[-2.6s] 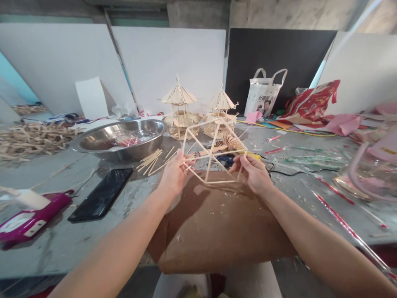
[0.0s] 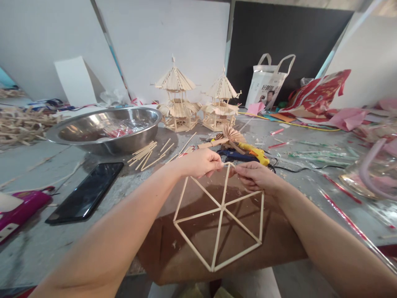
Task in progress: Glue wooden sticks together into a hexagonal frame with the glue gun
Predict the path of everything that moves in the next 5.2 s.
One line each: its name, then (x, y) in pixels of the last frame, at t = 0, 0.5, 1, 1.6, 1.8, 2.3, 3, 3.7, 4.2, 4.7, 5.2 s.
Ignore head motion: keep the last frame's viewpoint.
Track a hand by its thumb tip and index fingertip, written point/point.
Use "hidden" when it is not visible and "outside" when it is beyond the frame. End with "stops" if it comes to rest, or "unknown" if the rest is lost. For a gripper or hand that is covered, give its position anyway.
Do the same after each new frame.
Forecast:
hexagonal wooden stick frame: (223, 207) (222, 207) (223, 207) (223, 207) (223, 207) (222, 208) (223, 207) (222, 207) (222, 211) (220, 213) (215, 177)
left hand: (227, 167)/(217, 174) (226, 167)/(217, 174) (226, 166)/(217, 174) (226, 167)/(219, 174) (226, 167)/(219, 174) (225, 167)/(219, 174) (226, 168)/(220, 175) (225, 167)/(217, 174) (229, 168)/(223, 174) (229, 169)/(224, 173) (208, 143)/(205, 149)
right hand: (236, 169)/(231, 178) (235, 169)/(231, 178) (235, 169)/(230, 178) (235, 169)/(230, 178) (235, 169)/(231, 179) (235, 169)/(230, 178) (235, 169)/(230, 178) (235, 169)/(230, 177) (234, 171)/(230, 179) (231, 174)/(232, 183) (242, 153)/(231, 158)

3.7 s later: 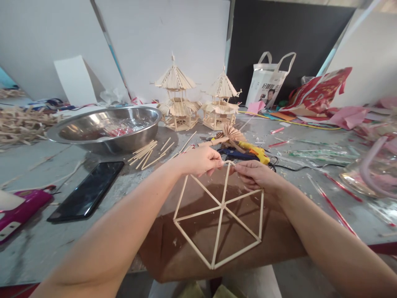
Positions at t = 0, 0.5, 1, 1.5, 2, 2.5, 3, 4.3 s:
hexagonal wooden stick frame: (223, 205) (222, 209) (220, 211) (215, 175) (219, 151) (224, 149) (223, 150) (215, 159)
left hand: (225, 165)/(217, 172) (230, 166)/(223, 172) (229, 167)/(224, 171) (208, 142)/(205, 147) (194, 123)/(195, 129) (193, 124)/(199, 128) (197, 125)/(198, 130) (195, 132)/(198, 135)
right hand: (236, 168)/(230, 175) (234, 170)/(230, 178) (232, 173)/(232, 182) (242, 151)/(232, 157) (237, 161)/(231, 161) (241, 157)/(237, 159) (238, 163)/(235, 160) (231, 170)/(230, 166)

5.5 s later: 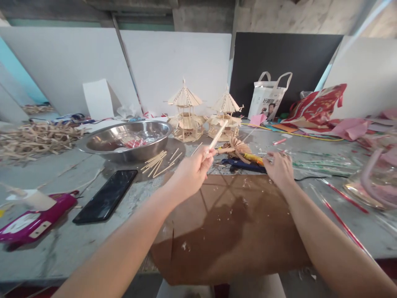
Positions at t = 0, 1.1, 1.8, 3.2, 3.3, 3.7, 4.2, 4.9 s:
hexagonal wooden stick frame: (215, 141) (197, 167) (198, 168) (205, 170) (205, 170) (206, 170) (202, 167) (202, 165)
yellow glue gun: (256, 159) (255, 159) (246, 167) stops
left hand: (212, 158)/(214, 154) (203, 183)/(208, 167) (204, 189)/(212, 171) (212, 191)/(220, 176) (212, 192)/(220, 176) (213, 191)/(220, 176) (210, 190)/(216, 175) (204, 188)/(215, 172)
right hand: (264, 159)/(265, 155) (249, 171)/(250, 171) (246, 171)/(255, 178) (226, 188)/(223, 188) (226, 189)/(224, 188) (226, 188)/(226, 189) (227, 185)/(228, 190) (248, 171)/(258, 179)

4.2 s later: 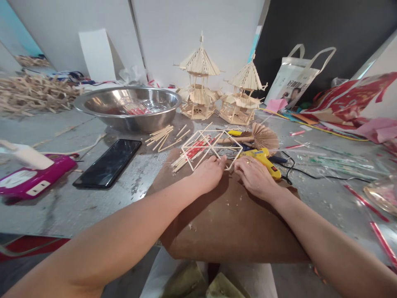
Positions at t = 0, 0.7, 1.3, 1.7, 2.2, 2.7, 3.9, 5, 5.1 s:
yellow glue gun: (261, 157) (258, 157) (271, 147) (266, 157) (259, 160) (259, 159) (281, 145) (284, 153) (284, 153)
left hand: (216, 172)/(225, 157) (210, 169)/(224, 154) (208, 167)/(222, 151) (208, 166)/(220, 150) (208, 166)/(220, 150) (208, 166)/(220, 150) (208, 167)/(220, 151) (215, 171)/(226, 157) (216, 171)/(227, 157)
right hand: (237, 170)/(237, 174) (261, 158)/(268, 168) (259, 161)/(257, 155) (255, 167)/(256, 166) (249, 169)/(252, 172) (248, 169)/(255, 174) (274, 145)/(273, 150) (235, 161)/(237, 169) (233, 162)/(237, 169)

